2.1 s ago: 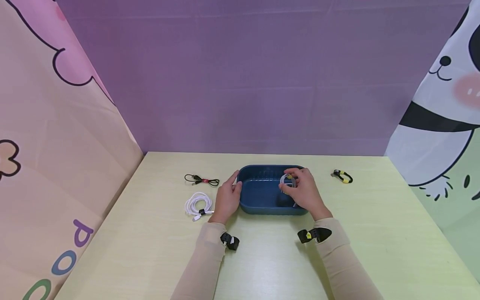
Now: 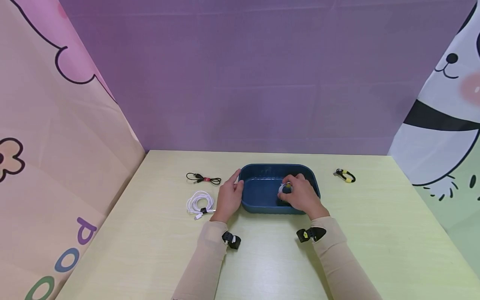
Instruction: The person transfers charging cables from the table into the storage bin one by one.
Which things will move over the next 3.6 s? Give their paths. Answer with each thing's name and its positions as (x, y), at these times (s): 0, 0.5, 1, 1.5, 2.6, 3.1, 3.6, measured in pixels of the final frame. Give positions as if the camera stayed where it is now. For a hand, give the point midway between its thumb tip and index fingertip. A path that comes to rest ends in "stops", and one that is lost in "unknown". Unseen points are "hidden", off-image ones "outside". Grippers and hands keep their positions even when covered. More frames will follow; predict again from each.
small white coiled cable with yellow tie: (287, 191) (287, 193) (288, 194) (288, 197) hidden hidden (290, 201)

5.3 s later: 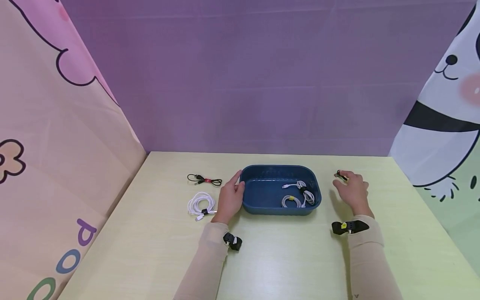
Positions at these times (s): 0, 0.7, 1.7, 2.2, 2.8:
black cable with yellow ties: (343, 177) (344, 182) (341, 186) stops
right hand: (328, 175) (331, 181) (332, 187) stops

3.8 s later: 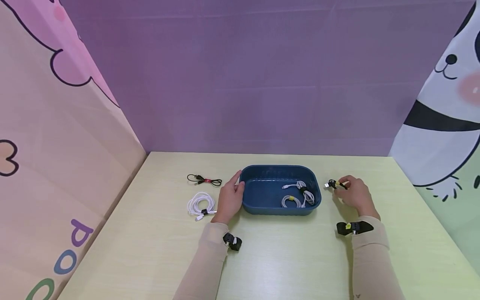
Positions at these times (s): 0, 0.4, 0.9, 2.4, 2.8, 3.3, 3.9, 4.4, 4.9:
black cable with yellow ties: (337, 184) (338, 182) (336, 179) (332, 170) (330, 168) (328, 168) (324, 169) (321, 169) (319, 169)
right hand: (328, 186) (327, 183) (325, 179) (322, 169) (321, 168) (319, 168) (314, 168) (312, 168) (310, 168)

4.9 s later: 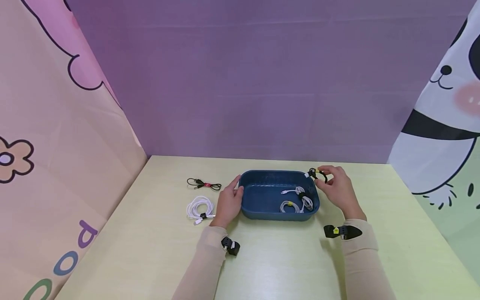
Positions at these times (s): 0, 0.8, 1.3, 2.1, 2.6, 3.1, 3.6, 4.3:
black cable with yellow ties: (317, 175) (315, 175) (311, 176) (307, 178) (306, 178) (305, 178) (302, 179) (298, 179)
right hand: (309, 174) (306, 174) (303, 175) (299, 177) (298, 177) (297, 178) (294, 178) (289, 180)

